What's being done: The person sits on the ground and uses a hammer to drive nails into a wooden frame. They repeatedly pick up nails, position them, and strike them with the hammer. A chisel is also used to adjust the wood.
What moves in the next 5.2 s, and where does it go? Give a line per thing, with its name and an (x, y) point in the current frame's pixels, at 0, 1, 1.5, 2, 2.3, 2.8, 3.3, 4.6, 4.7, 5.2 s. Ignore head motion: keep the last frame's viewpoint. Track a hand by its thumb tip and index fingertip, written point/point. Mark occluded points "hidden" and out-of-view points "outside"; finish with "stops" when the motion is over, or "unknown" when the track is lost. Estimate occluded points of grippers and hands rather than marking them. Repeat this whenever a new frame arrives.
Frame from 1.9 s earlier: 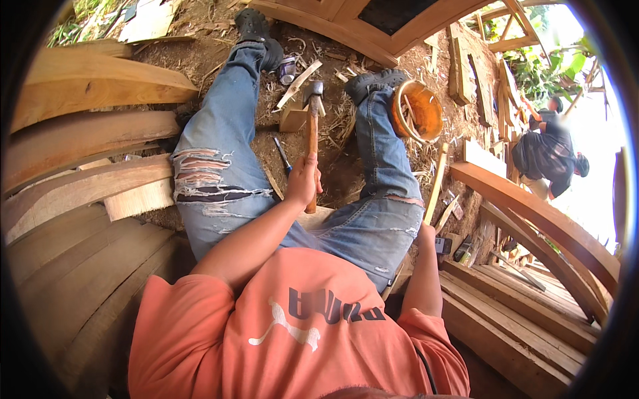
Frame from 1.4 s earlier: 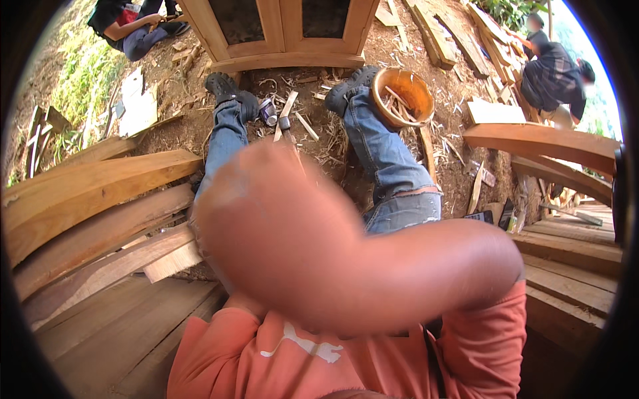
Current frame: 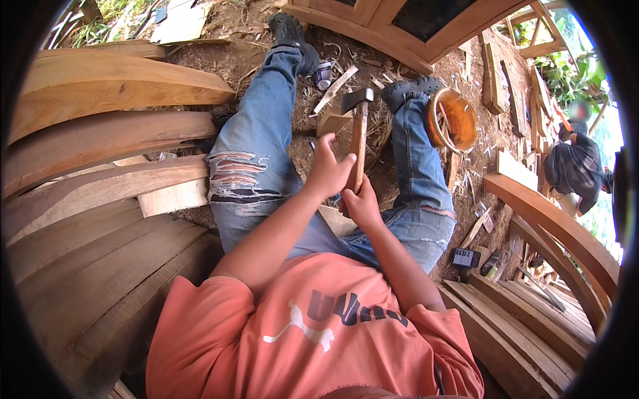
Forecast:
wooden-handled hammer: (359, 135) (396, 111) (376, 138) (384, 129) (371, 147) (376, 141) (396, 135) (384, 131) stops
small wooden block: (332, 124) (371, 79) (355, 116) (356, 123) (351, 136) (360, 130) stops
left hand: (348, 153)/(332, 139) (364, 86)/(359, 73) (349, 127)/(343, 108) (305, 145)/(300, 123) (338, 152)/(333, 133) (339, 176)/(341, 168) (357, 188)/(360, 181) (343, 130)/(345, 115) (341, 129)/(343, 116) (338, 123)/(340, 111)
right hand: (344, 190)/(348, 174) (377, 174)/(381, 166) (370, 187)/(374, 187) (375, 181)/(380, 177) (368, 188)/(372, 186) (371, 184)/(374, 180) (382, 173)/(385, 169) (371, 170)/(373, 167) stops

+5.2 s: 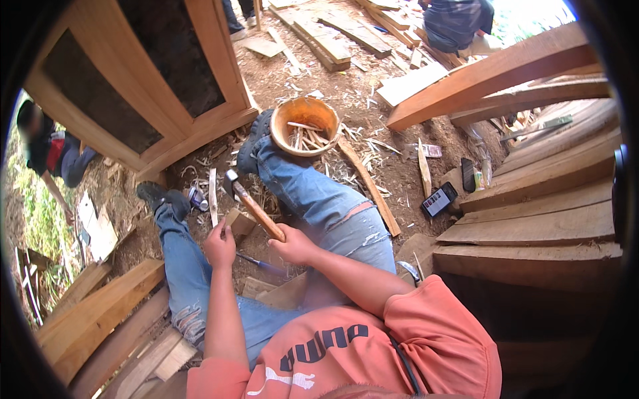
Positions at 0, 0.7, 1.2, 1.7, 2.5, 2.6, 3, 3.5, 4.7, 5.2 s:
wooden-handled hammer: (255, 206) (258, 219) (263, 218) (261, 219) (261, 221) (262, 221) (264, 220) (264, 219) (261, 223) (247, 228)
left hand: (229, 228)/(223, 219) (236, 220)/(230, 216) (237, 220)/(236, 214) (235, 219)/(238, 213) (236, 219)/(240, 213) (236, 219)/(241, 213) (237, 220)/(240, 212) (237, 220)/(240, 212) (229, 216)/(225, 220) (240, 224)/(255, 226)
right hand: (269, 243)/(274, 235) (279, 255)/(284, 244) (284, 252)/(289, 246) (284, 254)/(289, 249) (283, 256)/(289, 249) (284, 256)/(290, 249) (285, 255)/(290, 248) (285, 255)/(290, 249) (280, 255)/(290, 257) (271, 258)/(278, 253)

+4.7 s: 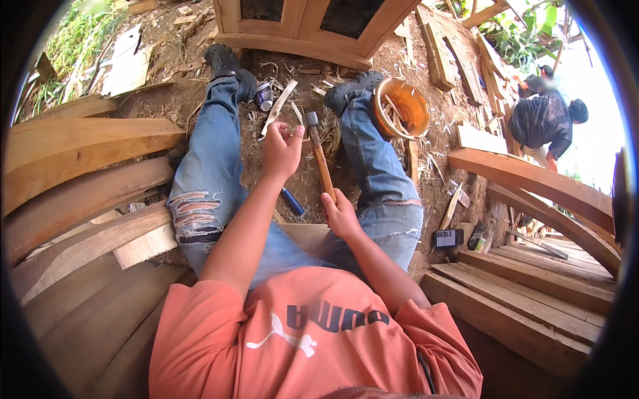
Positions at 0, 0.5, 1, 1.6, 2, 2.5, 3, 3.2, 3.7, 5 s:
wooden-handled hammer: (321, 157) (310, 152) (310, 152) (319, 155) (316, 154) (313, 151) (314, 146) stops
blue-handled chisel: (291, 199) (291, 199) (291, 199) (291, 199) (291, 199) (280, 181) (310, 167) (292, 150) (332, 123) (342, 125)
left hand: (303, 130)/(290, 131) (310, 145)/(317, 155) (286, 139)/(286, 144) (293, 137)/(290, 136) (283, 141)/(280, 143) (294, 200)/(291, 200) (282, 173)/(285, 166) (258, 152)/(254, 140) (274, 117)/(270, 105) (284, 121)/(283, 107)
right hand: (321, 195)/(324, 203) (314, 193)/(318, 193) (314, 192)/(318, 199) (322, 194)/(321, 202) (320, 191)/(321, 200) (319, 188)/(320, 198) (318, 184)/(316, 194) stops

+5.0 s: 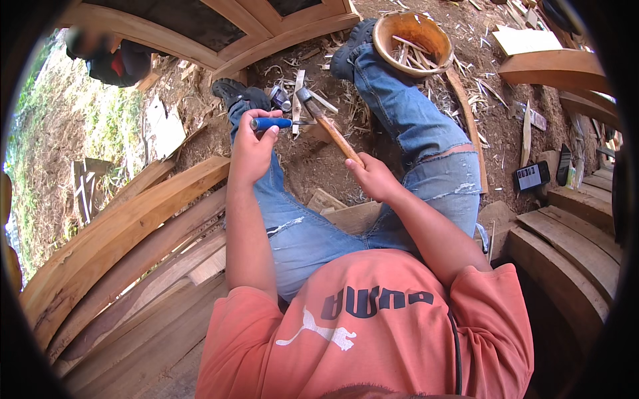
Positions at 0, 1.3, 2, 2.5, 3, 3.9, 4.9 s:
wooden-handled hammer: (329, 127) (328, 126) (327, 127) (328, 127) (338, 129) (342, 124) (341, 121)
blue-handled chisel: (278, 124) (275, 127) (281, 117) (284, 108) (279, 113) (277, 116) (272, 117)
left hand: (275, 126)/(269, 115) (270, 132)/(264, 120) (283, 120)/(279, 108) (285, 103)/(283, 99) (284, 112)/(278, 104) (279, 113)/(270, 106) (271, 106)/(259, 104)

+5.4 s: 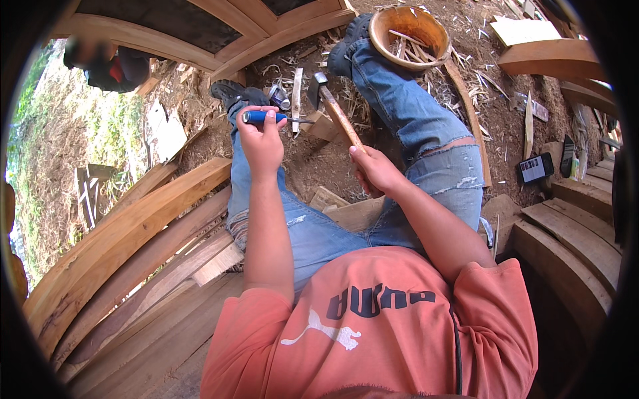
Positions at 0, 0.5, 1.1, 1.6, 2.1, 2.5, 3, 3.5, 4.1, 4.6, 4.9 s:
wooden-handled hammer: (340, 118) (340, 118) (340, 119) (362, 106) (358, 111) (344, 119) stops
blue-handled chisel: (272, 118) (272, 120) (275, 115) (300, 116) (274, 111) (271, 109) (271, 111) (270, 112) (270, 113) (272, 105) (278, 97)
left hand: (270, 112)/(258, 107) (269, 113)/(257, 109) (278, 107)/(267, 106) (314, 113)/(301, 110) (288, 103)/(275, 103) (281, 100)/(269, 99) (277, 104)/(265, 102) (274, 107)/(263, 103) (270, 108)/(260, 105) (281, 100)/(273, 97) (291, 94)/(285, 93)
right hand: (351, 148)/(354, 163) (351, 148)/(354, 162) (351, 151)/(356, 164) (370, 144)/(373, 154) (370, 144)/(372, 156) (362, 151)/(365, 163) (358, 152)/(363, 164) (358, 152)/(362, 164) (358, 151)/(362, 164) (359, 152)/(362, 164) (364, 147)/(364, 161)

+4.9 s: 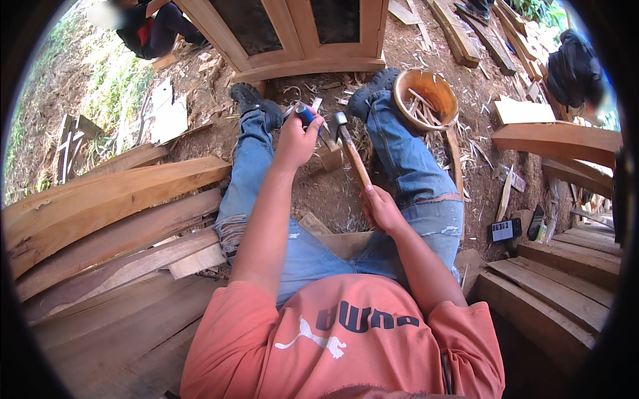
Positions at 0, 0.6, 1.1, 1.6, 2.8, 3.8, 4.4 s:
wooden-handled hammer: (354, 157) (401, 134) (357, 159) (357, 161) (359, 159) (355, 158) (352, 158)
blue-handled chisel: (309, 118) (311, 118) (307, 121) (300, 126) (300, 131) (290, 150) (283, 153)
left hand: (321, 119)/(315, 117) (325, 122)/(317, 118) (320, 122)/(315, 121) (310, 123)/(306, 120) (313, 130)/(308, 127) (291, 148)/(286, 143) (283, 151)/(279, 147)
right hand: (368, 185)/(362, 197) (405, 175)/(396, 179) (371, 185)/(368, 198) (369, 187)/(368, 200) (372, 185)/(369, 199) (366, 184)/(365, 200) (365, 185)/(364, 200)

